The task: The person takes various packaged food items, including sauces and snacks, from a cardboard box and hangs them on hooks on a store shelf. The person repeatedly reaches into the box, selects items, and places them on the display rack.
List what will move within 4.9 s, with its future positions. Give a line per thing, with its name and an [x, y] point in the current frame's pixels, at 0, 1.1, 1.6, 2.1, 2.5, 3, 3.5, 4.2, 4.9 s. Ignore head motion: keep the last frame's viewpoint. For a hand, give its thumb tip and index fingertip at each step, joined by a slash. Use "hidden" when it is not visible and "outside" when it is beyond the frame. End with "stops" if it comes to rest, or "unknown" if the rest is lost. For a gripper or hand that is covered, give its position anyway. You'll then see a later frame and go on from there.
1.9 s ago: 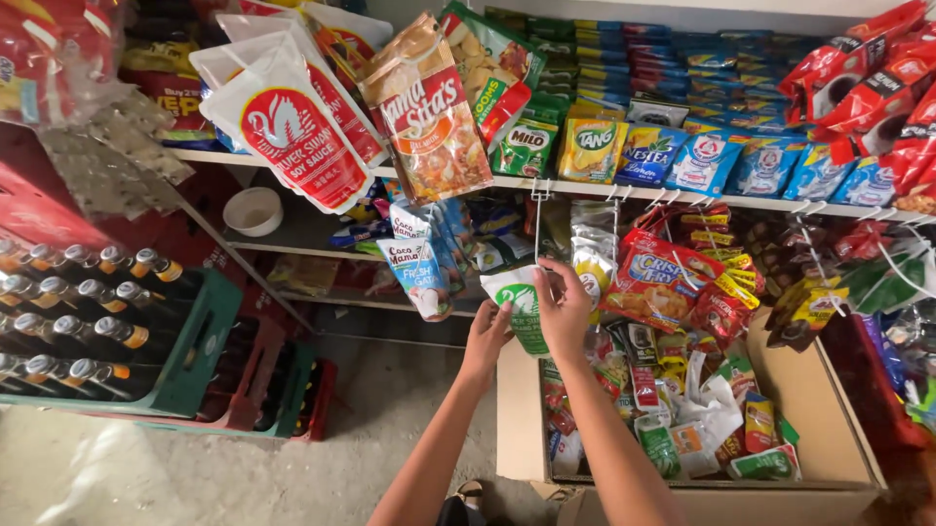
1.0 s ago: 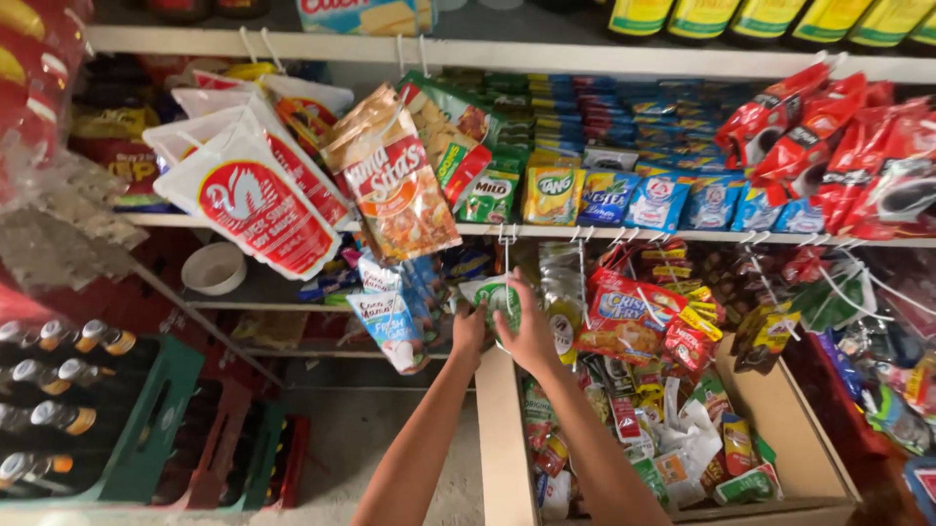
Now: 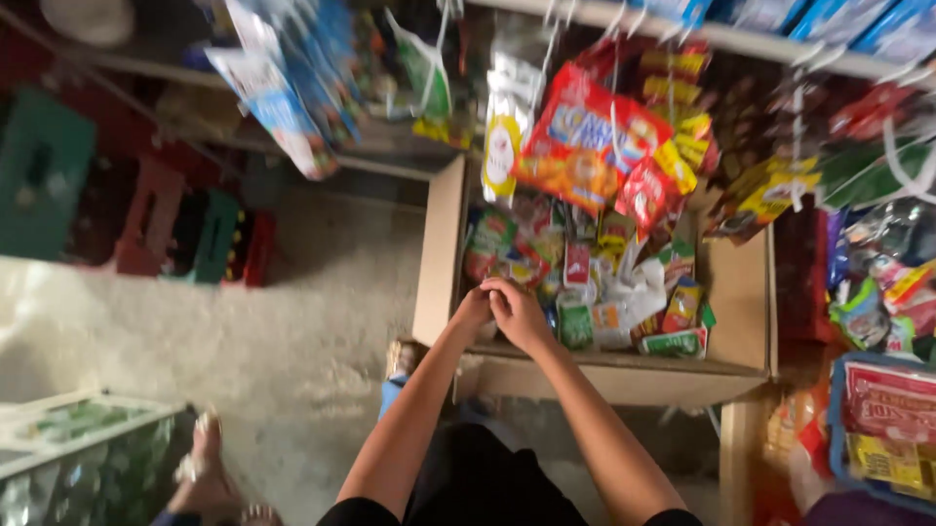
green and red tomato sauce pouch: [491, 241] [491, 241] [508, 290] [499, 316] [424, 229] [408, 193] [439, 141] [468, 82] [461, 92]
left hand: [503, 294]/[509, 289] [489, 306]/[482, 304] [499, 297]/[506, 297] [485, 321]/[498, 294] [388, 230]/[408, 204] [380, 188]/[402, 177] [416, 148]/[429, 143] [443, 137]/[449, 130] [515, 294]/[526, 294]
right hand: [493, 295]/[487, 285] [484, 306]/[477, 286] [528, 355]/[523, 341] [532, 288]/[535, 257] [454, 170]/[465, 155] [432, 128]/[441, 114] [447, 135]/[458, 111] [479, 133]/[497, 58] [539, 330]/[540, 307]

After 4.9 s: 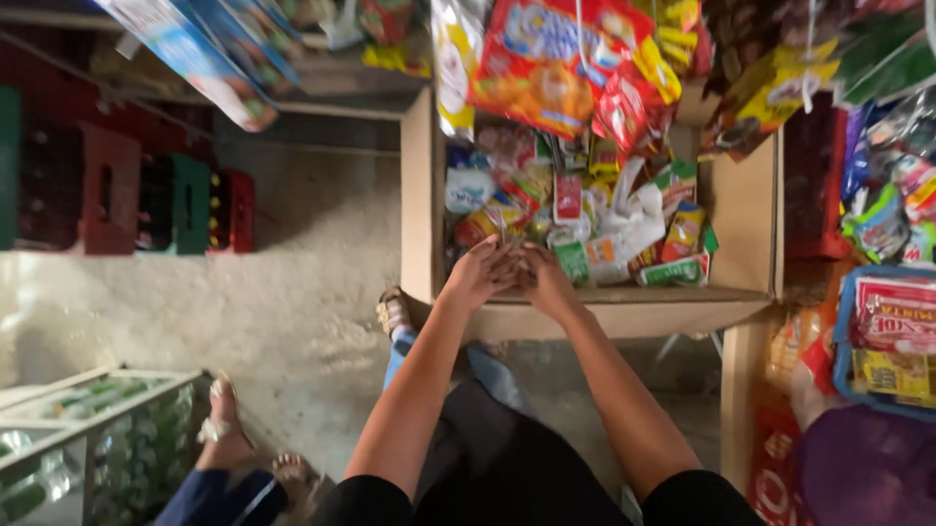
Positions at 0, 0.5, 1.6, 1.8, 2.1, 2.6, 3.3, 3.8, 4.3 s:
green and white vinegar pouch: [570, 260] [555, 256] [477, 237] [436, 234] [345, 187] [278, 161] [312, 114] [329, 69] [365, 1]
left hand: [490, 238]/[502, 237] [535, 268]/[537, 261] [477, 243]/[473, 215] [432, 247]/[425, 206] [372, 257]/[348, 204] [327, 213]/[228, 144] [347, 178]/[265, 90] [374, 128]/[309, 43] [414, 93]/[359, 3]
right hand: [516, 275]/[515, 250] [543, 285]/[543, 264] [520, 312]/[506, 308] [486, 271]/[479, 254] [355, 221]/[353, 190] [314, 110]/[307, 118] [362, 60]/[349, 80] [354, 93]/[351, 67] [393, 98]/[390, 67]

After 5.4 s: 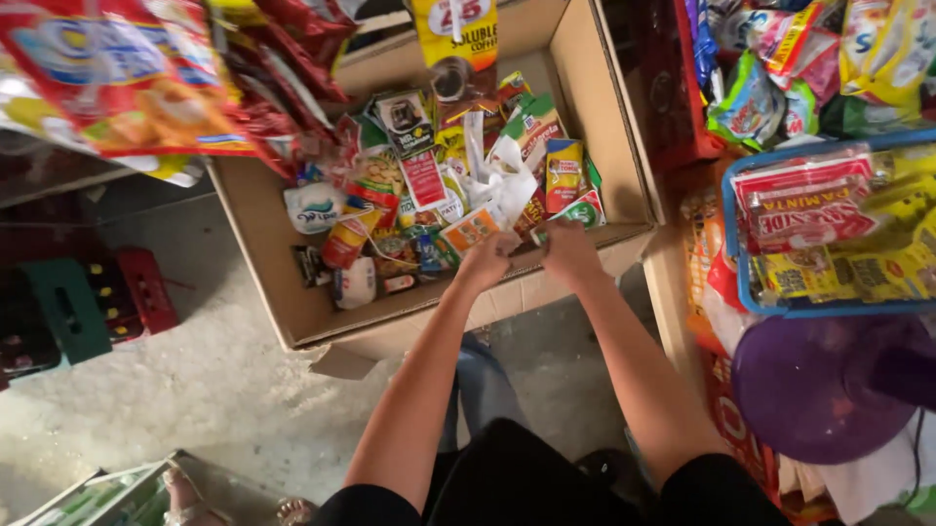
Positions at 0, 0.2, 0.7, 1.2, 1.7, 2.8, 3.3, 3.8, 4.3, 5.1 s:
white plastic bag: [497, 183] [497, 183] [511, 183] [451, 183] [439, 201] [459, 224] [406, 235] [352, 236] [407, 251] [404, 250]
Caldereta sauce mix packet: [532, 129] [532, 129] [532, 129] [445, 136] [398, 164] [398, 164] [345, 184] hidden hidden hidden
yellow, red and blue sauce pouch: [563, 174] [563, 174] [570, 158] [488, 179] hidden hidden hidden hidden hidden hidden
green and white pouch with red edge: [575, 215] [575, 215] [565, 216] [496, 237] hidden hidden hidden hidden hidden hidden
bunch of red and yellow sachets: hidden hidden hidden [512, 136] [512, 136] [489, 139] [466, 158] [472, 169] stops
left hand: [505, 255]/[514, 236] [515, 254]/[522, 239] [468, 252]/[452, 238] [435, 212]/[415, 215] [398, 211]/[346, 195] [443, 230]/[436, 223] [371, 241]/[366, 234] [353, 273]/[342, 244] [364, 278]/[353, 248] [400, 262]/[379, 236]
right hand: [548, 238]/[538, 229] [567, 230]/[556, 212] [540, 202]/[591, 141] [488, 219]/[492, 165] [523, 158]/[532, 141] [496, 169]/[501, 146] [481, 216]/[471, 188] [394, 240]/[356, 202] [415, 236]/[383, 211] [418, 234]/[388, 219]

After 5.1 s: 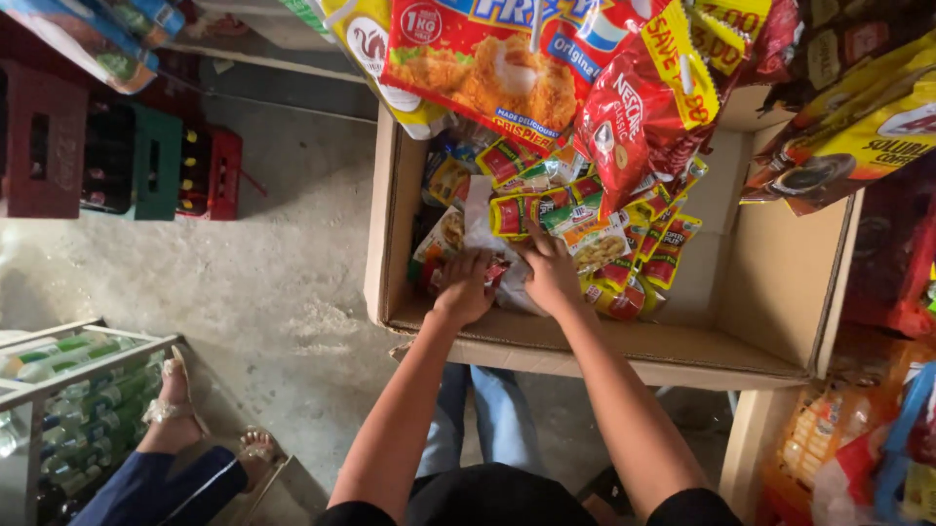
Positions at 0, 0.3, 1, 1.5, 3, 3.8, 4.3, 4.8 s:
red and yellow Datu Puti sachet: [526, 213] [529, 239] [508, 265] [418, 321] [248, 32] [265, 37] [265, 27] [296, 26]
white plastic bag: [509, 281] [507, 281] [472, 238] [484, 220] stops
left hand: [494, 287]/[487, 250] [459, 257]/[459, 250] [447, 261]/[455, 254] [418, 304]/[422, 281] outside outside outside outside
right hand: [532, 272]/[511, 241] [529, 281]/[518, 264] [488, 288]/[493, 264] [419, 402]/[411, 382] outside outside outside outside

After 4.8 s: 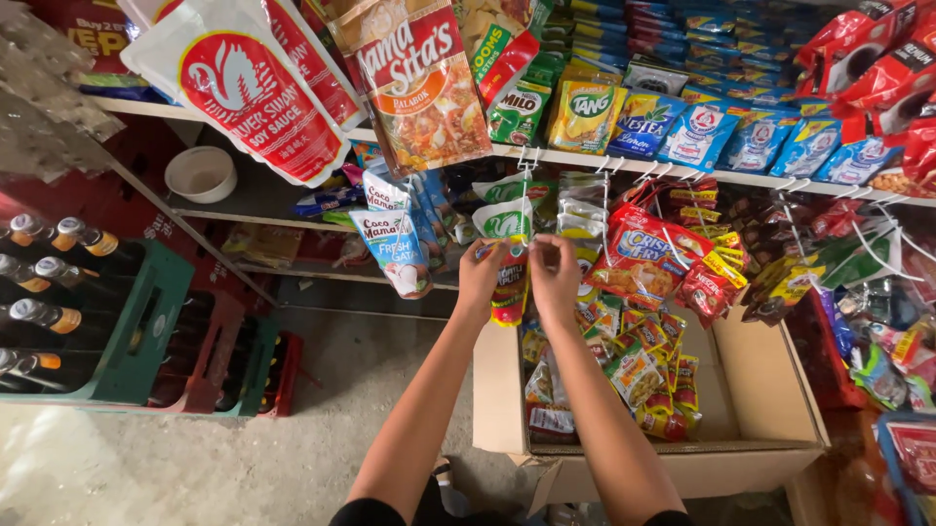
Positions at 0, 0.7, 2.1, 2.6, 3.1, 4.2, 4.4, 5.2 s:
red and yellow Datu Puti sachet: [509, 282] [517, 211] hidden hidden [515, 220] stops
red and yellow Datu Puti sachet: [557, 401] [557, 401] [557, 401] [553, 399] [550, 383] [514, 302] [523, 297] [525, 271]
left hand: [505, 242]/[505, 245] [515, 181]/[510, 185] [578, 417]/[578, 403] [588, 423]/[575, 400] [593, 391]/[589, 387] [516, 260]/[508, 269] [526, 251]/[517, 251] [523, 261]/[507, 241]
right hand: [532, 246]/[537, 241] [519, 255]/[519, 219] [580, 436]/[575, 408] [583, 431]/[584, 412] [629, 444]/[608, 415] [543, 329]/[542, 316] [550, 318]/[546, 307] [545, 269]/[549, 267]

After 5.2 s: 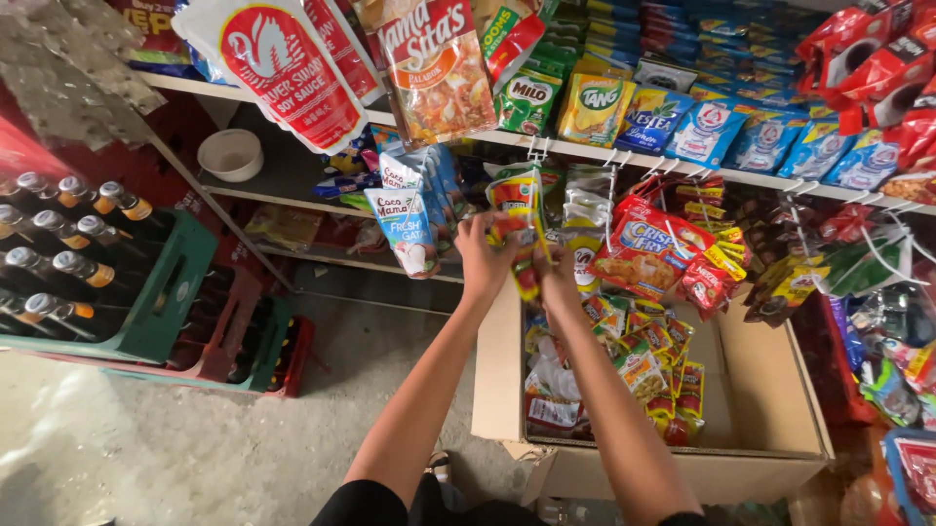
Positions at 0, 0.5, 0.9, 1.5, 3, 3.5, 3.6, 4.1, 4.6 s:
red and yellow Datu Puti sachet: [524, 256] [506, 229] [506, 229] [506, 229] [506, 229] [506, 229] [506, 229] [506, 229] hidden
white plastic bag: [550, 368] [550, 368] [579, 380] [596, 374] [723, 336] [723, 336] [723, 336] [656, 381] [595, 403]
green and white McCormick gravy packet: [641, 373] [641, 373] [641, 373] [641, 373] [642, 362] [625, 345] [634, 344] [564, 334] [564, 334]
left hand: [516, 238]/[502, 219] [529, 298]/[520, 278] [560, 385]/[557, 371] [558, 406]/[554, 390] [636, 385]/[640, 351] [605, 382]/[604, 347] [602, 381]/[597, 347] [621, 398]/[624, 374] [647, 420]/[672, 395]
right hand: [538, 249]/[543, 249] [551, 298]/[546, 287] [610, 382]/[601, 373] [605, 400]/[594, 385] [666, 369]/[662, 353] [645, 367]/[647, 360] [653, 355]/[662, 352] [662, 397]/[656, 382] [687, 403]/[683, 378]

